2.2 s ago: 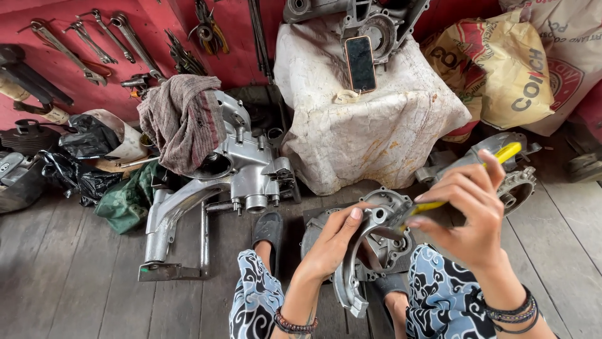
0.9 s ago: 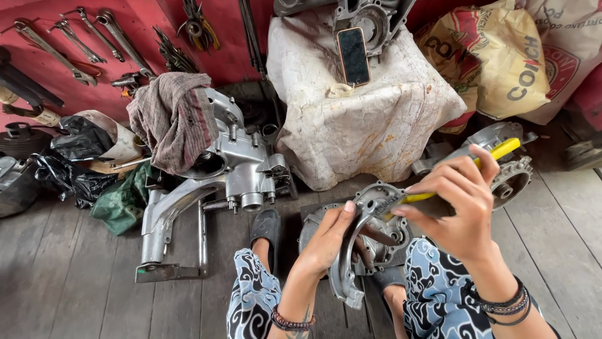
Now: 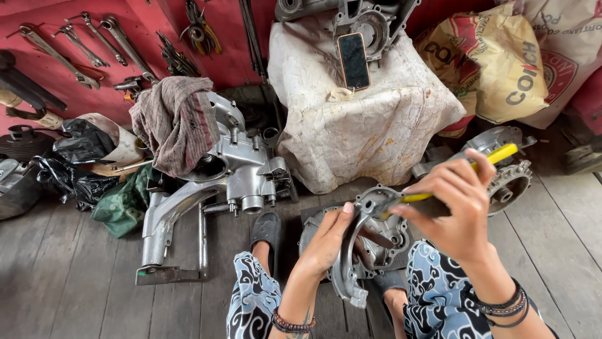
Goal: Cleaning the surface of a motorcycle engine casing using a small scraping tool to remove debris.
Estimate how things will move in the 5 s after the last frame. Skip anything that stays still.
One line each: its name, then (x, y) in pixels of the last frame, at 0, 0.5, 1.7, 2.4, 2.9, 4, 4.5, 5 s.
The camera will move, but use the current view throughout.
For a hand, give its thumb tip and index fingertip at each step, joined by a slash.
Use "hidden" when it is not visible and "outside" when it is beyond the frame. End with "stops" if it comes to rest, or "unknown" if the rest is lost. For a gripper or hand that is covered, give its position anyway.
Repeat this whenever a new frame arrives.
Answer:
yellow-handled wire brush: (446, 179) (429, 192) (440, 186) (432, 194) (449, 181) (430, 192) (442, 185) (434, 190)
right hand: (388, 207)/(406, 194) (373, 224)/(391, 212) (382, 215)/(400, 200) (374, 224)/(391, 214) (388, 206)/(408, 196) (373, 225)/(390, 212) (382, 209)/(400, 200) (376, 217)/(392, 205)

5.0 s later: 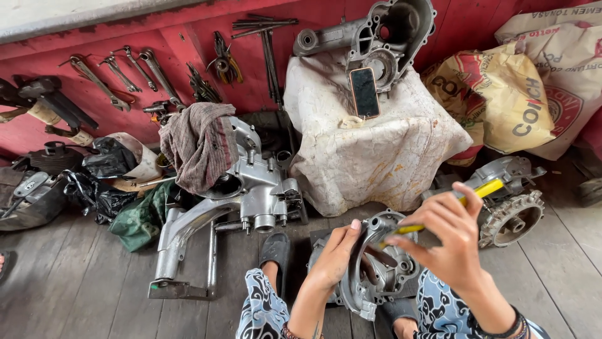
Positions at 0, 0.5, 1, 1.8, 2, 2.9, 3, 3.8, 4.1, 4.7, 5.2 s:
yellow-handled wire brush: (440, 213) (439, 212) (446, 209) (433, 214) (447, 207) (430, 215) (430, 212) (431, 216) (434, 218) (439, 214) (433, 223)
curved silver engine casing piece: (354, 266) (353, 268) (354, 266) (353, 266) (354, 268) (354, 266) (355, 266) (361, 235) (362, 240) (363, 246) (369, 248)
left hand: (355, 219)/(375, 245) (358, 221)/(379, 247) (358, 220)/(378, 245) (355, 220)/(373, 246) (358, 220)/(373, 253) (357, 220)/(373, 238) (356, 221)/(369, 235) (377, 244)/(365, 227) (379, 250)/(371, 229) (373, 252)/(372, 229) (371, 255)/(377, 230)
right hand: (385, 238)/(400, 226) (386, 238)/(400, 226) (391, 232)/(407, 220) (381, 245)/(396, 231) (393, 228)/(407, 220) (380, 248)/(395, 233) (383, 244)/(399, 230) (401, 233)/(408, 227) (408, 233)/(414, 229) (398, 241)/(411, 231) (390, 261)/(406, 244)

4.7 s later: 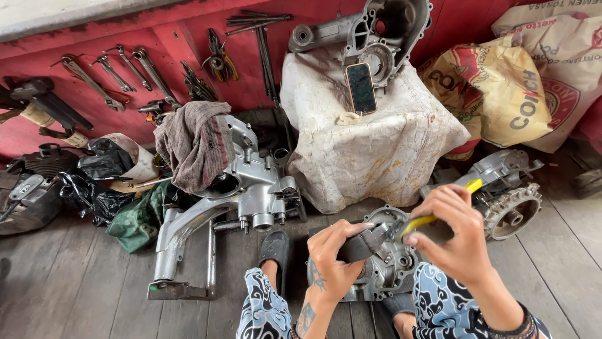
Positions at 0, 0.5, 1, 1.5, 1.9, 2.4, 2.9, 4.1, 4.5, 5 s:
curved silver engine casing piece: (362, 244) (368, 246) (364, 246) (364, 247) (364, 246) (368, 243) (366, 243) (371, 260) (374, 266) (373, 253)
left hand: (372, 249)/(371, 226) (370, 252)/(376, 227) (374, 248)/(374, 225) (371, 246)/(372, 227) (372, 244)/(373, 225) (368, 248)/(372, 223) (369, 242)/(372, 222) (370, 272)/(371, 248) (372, 269)/(376, 255) (386, 266)/(383, 225)
right hand: (397, 238)/(410, 227) (390, 258)/(405, 240) (402, 234)/(422, 214) (392, 251)/(412, 230) (394, 237)/(414, 218) (382, 250)/(405, 229) (396, 232)/(422, 217) (389, 268)/(398, 242) (395, 268)/(407, 249) (394, 264)/(408, 242)

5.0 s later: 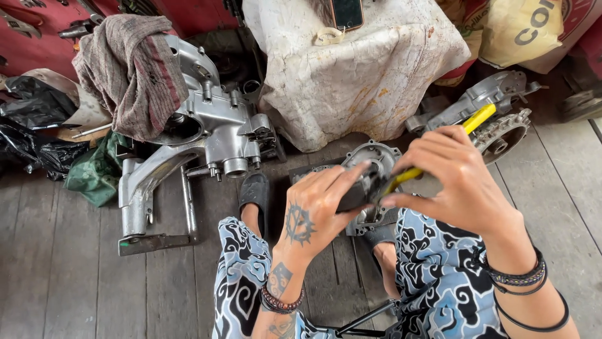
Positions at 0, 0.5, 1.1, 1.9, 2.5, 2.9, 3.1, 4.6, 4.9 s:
yellow-handled wire brush: (434, 153) (440, 150) (447, 147) (441, 150) (436, 149) (421, 173) (428, 168) (433, 173) (433, 170)
curved silver engine casing piece: (357, 192) (356, 173) (345, 174) (340, 177) (345, 181) (342, 181) (343, 180) (350, 180) (345, 177)
left hand: (371, 206)/(369, 161) (377, 195)/(353, 138) (370, 195)/(339, 152) (361, 191)/(339, 152) (368, 195)/(343, 157) (368, 195)/(345, 157) (367, 196)/(345, 157) (379, 196)/(353, 149) (371, 188)/(342, 145)
right hand: (380, 204)/(397, 178) (402, 167)/(414, 154) (395, 165)/(410, 158) (393, 176)/(407, 168) (395, 170)/(405, 157) (387, 189)/(403, 177) (387, 178)/(403, 172) (394, 169)/(413, 175) (390, 166)/(406, 171)

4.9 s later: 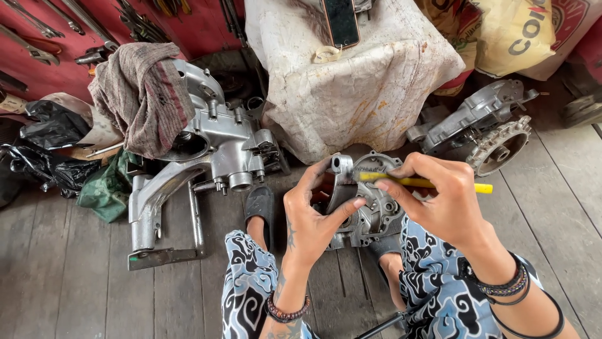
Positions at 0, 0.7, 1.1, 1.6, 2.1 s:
left hand: (365, 200)/(338, 161) (368, 203)/(345, 162) (366, 201)/(344, 160) (368, 198)/(345, 157) (362, 201)/(350, 168)
right hand: (383, 179)/(399, 184) (387, 176)/(400, 182) (386, 176)/(402, 179) (386, 172)/(402, 177) (375, 196)/(391, 197)

